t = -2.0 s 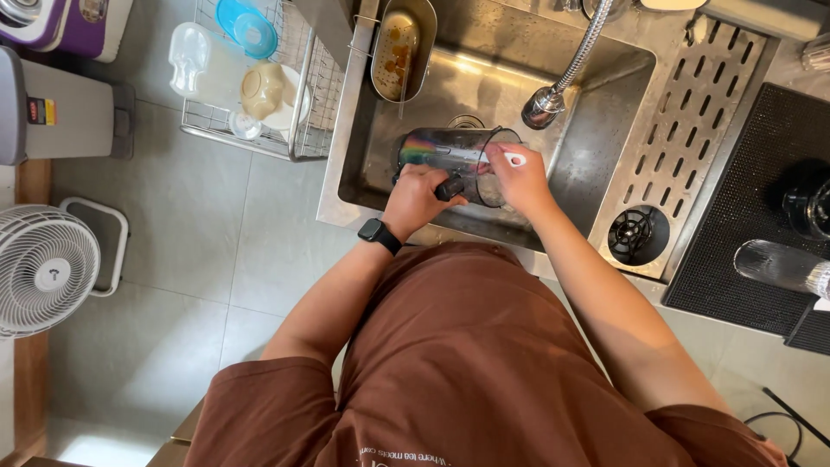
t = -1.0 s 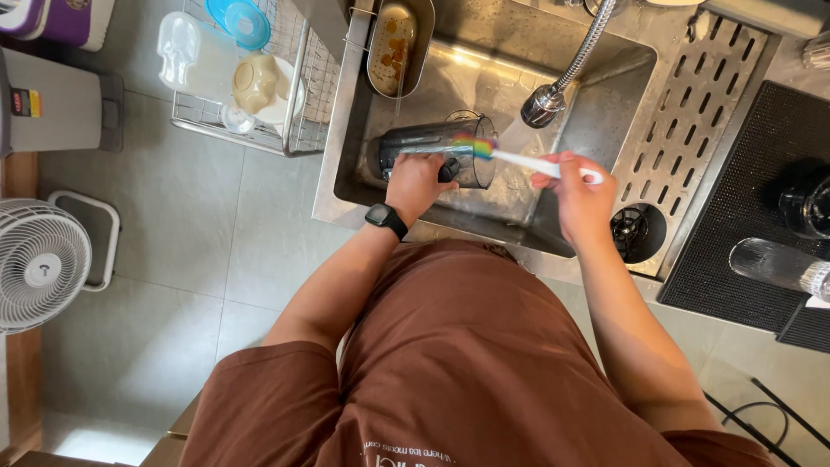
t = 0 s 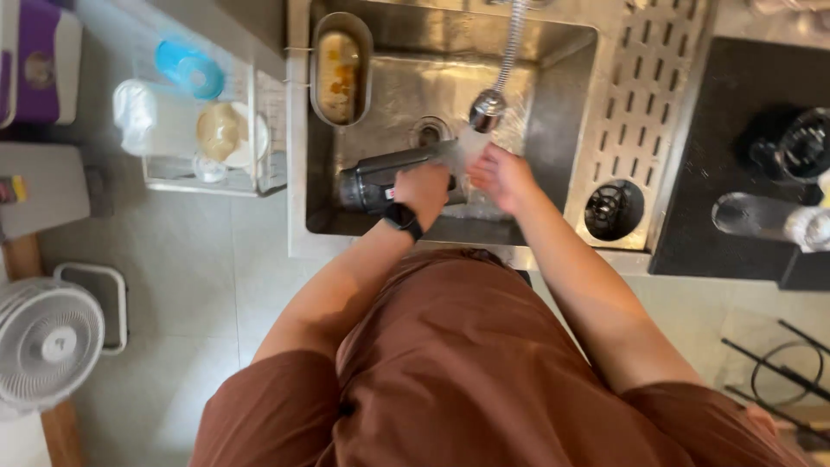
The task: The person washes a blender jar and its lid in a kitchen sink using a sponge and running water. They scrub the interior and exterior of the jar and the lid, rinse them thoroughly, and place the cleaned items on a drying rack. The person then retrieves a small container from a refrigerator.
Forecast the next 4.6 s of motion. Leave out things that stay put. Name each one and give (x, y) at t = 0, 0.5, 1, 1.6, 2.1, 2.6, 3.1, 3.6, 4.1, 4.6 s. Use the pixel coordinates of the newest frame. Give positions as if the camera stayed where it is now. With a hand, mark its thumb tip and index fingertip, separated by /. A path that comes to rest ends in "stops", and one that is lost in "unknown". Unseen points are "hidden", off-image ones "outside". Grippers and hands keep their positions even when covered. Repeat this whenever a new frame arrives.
clear blender jar: (399, 179) (464, 172) (383, 186) (638, 201) (779, 120) (661, 42) (701, 48) stops
white-handled rainbow brush: (416, 27) outside outside hidden hidden hidden hidden hidden hidden hidden
round black blender lid: (791, 143) (791, 143) (791, 143) (791, 143) (791, 143) (791, 143) (787, 147) (563, 153) (445, 145) (438, 166)
small clear lid cap: hidden hidden hidden hidden hidden hidden hidden (804, 144) (804, 144) (778, 136)
left hand: (443, 191)/(437, 188) (463, 182)/(441, 178) (424, 176)/(416, 191) (586, 178)/(533, 179) (605, 101)/(606, 120) (599, 102)/(610, 100) (615, 98)/(627, 121) (532, 152)/(540, 155) (444, 144)/(439, 146) (429, 173)/(435, 169)
right hand: (482, 149)/(478, 156) (511, 154)/(508, 154) (546, 212)/(549, 195) (628, 228)/(615, 214) outside outside (824, 157)/(810, 163) (611, 169)/(611, 151) (627, 175)/(640, 170) (776, 130)/(804, 135)

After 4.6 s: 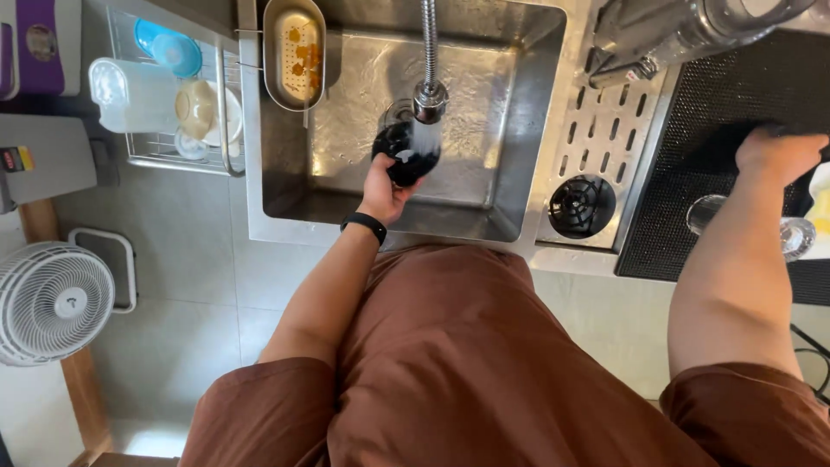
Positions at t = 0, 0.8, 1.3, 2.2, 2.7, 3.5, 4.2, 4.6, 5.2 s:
round black blender lid: (406, 152) (350, 154) (335, 171) (359, 166) (387, 164) (389, 141) (385, 162) (389, 133) (420, 167)
small clear lid cap: (770, 132) (411, 135) (418, 149) (400, 145) (403, 144) (418, 142) (411, 145) (422, 152) (422, 137)
left hand: (394, 160)/(403, 155) (363, 168)/(335, 141) (345, 181)/(319, 158) (356, 162)/(343, 129) (396, 125)/(407, 150) (416, 120)/(413, 132) (396, 119)/(405, 149) (412, 128)/(415, 137) (399, 112)/(415, 138)
right hand: (774, 125)/(804, 131) (404, 153)/(416, 121) (421, 151)/(428, 135) (417, 127)/(416, 141) (409, 141)/(408, 137) (413, 139)/(418, 130) (428, 142)/(431, 145) (431, 145)/(429, 153) (423, 138)/(432, 136)

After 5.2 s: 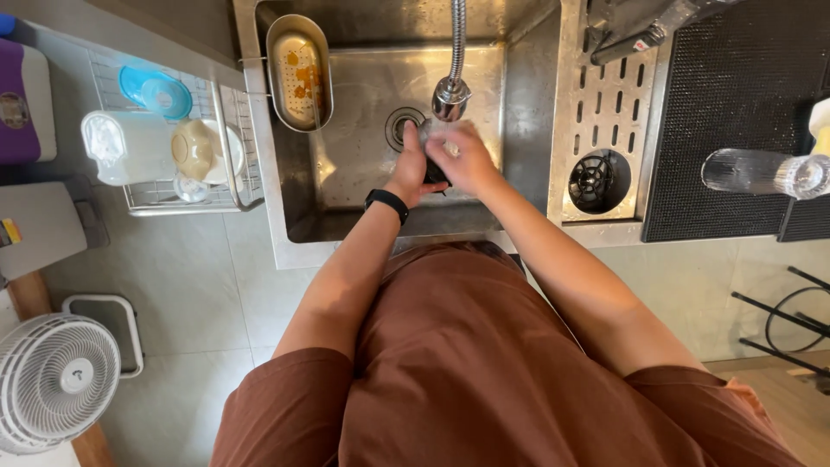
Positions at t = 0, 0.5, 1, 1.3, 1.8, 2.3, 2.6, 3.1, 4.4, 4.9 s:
round black blender lid: (437, 166) (427, 158) (437, 157) (434, 153) (409, 162) (432, 148) (434, 146) (412, 137) (385, 155) (418, 149)
small clear lid cap: (438, 135) (446, 134) (534, 143) (520, 159) (441, 128) (569, 136) (588, 137) (701, 114) stops
left hand: (411, 115)/(424, 139) (423, 130)/(426, 136) (443, 143)/(431, 136) (442, 145)/(424, 125) (418, 155)/(403, 134) (446, 149)/(421, 116) (441, 151)/(410, 120) (407, 161)/(396, 141) (374, 179)/(364, 148) (406, 167)/(395, 129)
right hand: (433, 138)/(441, 136) (438, 151)/(445, 141) (545, 128)/(553, 142) (509, 157)/(527, 148) (426, 146)/(449, 112) (543, 142)/(581, 123) (585, 136)/(605, 101) (694, 114)/(733, 110) (416, 142)/(404, 128) (429, 148)/(434, 136)

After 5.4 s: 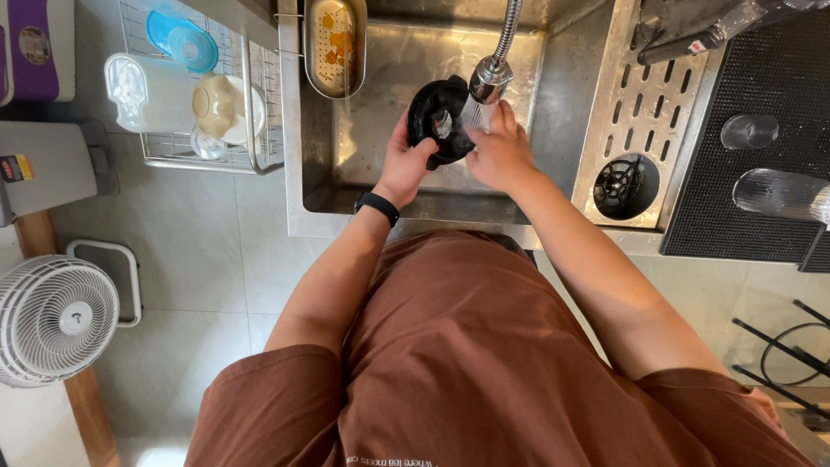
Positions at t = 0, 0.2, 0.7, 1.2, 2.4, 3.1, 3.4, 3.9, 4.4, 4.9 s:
round black blender lid: (442, 121) (445, 115) (454, 118) (461, 127) (380, 171) (402, 171) (459, 171) (572, 170) outside (829, 74)
left hand: (434, 141)/(416, 104) (439, 135)/(418, 93) (462, 144)/(439, 98) (467, 142)/(452, 102) (397, 205)/(379, 164) (419, 210)/(410, 166) (462, 216)/(481, 176) (568, 218)/(607, 188) (579, 192)/(591, 178) (616, 203)/(627, 186)
right hand: (470, 156)/(468, 136) (461, 164)/(456, 144) (458, 159)/(457, 157) (450, 108)/(455, 128) outside outside (502, 156)/(498, 161) (599, 176)/(608, 163) outside outside

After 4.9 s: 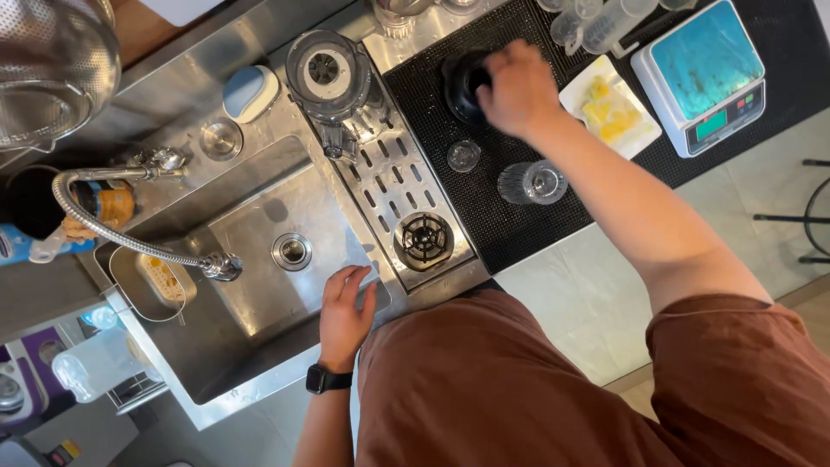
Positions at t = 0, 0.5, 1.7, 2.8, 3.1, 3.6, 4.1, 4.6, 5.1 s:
clear blender jar: (332, 86) (334, 82) (321, 233) (337, 252) (338, 273) (622, 356) (813, 215) outside outside
small clear lid cap: (463, 156) hidden (437, 174) (480, 169) (480, 169) (480, 169) (480, 169) hidden hidden
tall ribbed clear glass: (532, 183) (532, 183) (532, 183) (532, 183) (532, 183) (532, 183) (532, 183) (549, 131) (536, 10)
left hand: (372, 285)/(371, 269) (371, 174)/(327, 159) (340, 257)/(344, 257) (349, 271)/(364, 281) (347, 291)/(359, 287) (457, 351)/(447, 336) (549, 271)/(503, 232) (577, 133)/(526, 98) (551, 7)/outside
right hand: (476, 97)/(490, 72) (450, 165)/(449, 143) (429, 192)/(429, 154) (407, 241)/(396, 259) (410, 319)/(385, 261) (678, 364)/(655, 318) outside outside outside

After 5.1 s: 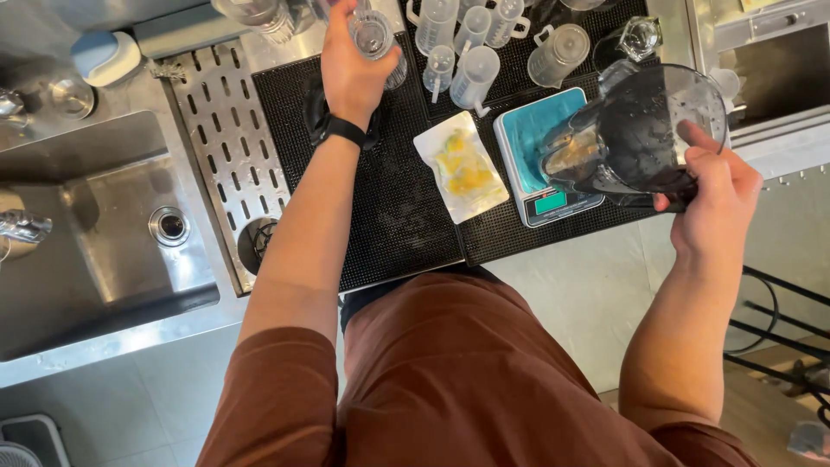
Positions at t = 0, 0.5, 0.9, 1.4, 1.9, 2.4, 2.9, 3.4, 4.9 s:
clear blender jar: (635, 136) (568, 167) (422, 190) (409, 167) (412, 176) (427, 170) (396, 153) (402, 169) (413, 162)
small clear lid cap: hidden hidden (322, 166) (302, 118) (284, 122) stops
white cutting board: hidden hidden hidden outside outside outside hidden hidden (244, 233)
left hand: (393, 48)/(356, 6) (375, 129)/(328, 79) (331, 188)/(309, 157) (311, 147)/(287, 94) outside outside outside unknown
right hand: (690, 154)/(679, 173) (622, 178)/(609, 137) (457, 196)/(451, 163) (446, 174)/(450, 147) (454, 179)/(451, 163) (457, 166)/(464, 157) (429, 162)/(445, 147) (428, 165)/(440, 151) (457, 163)/(458, 156)

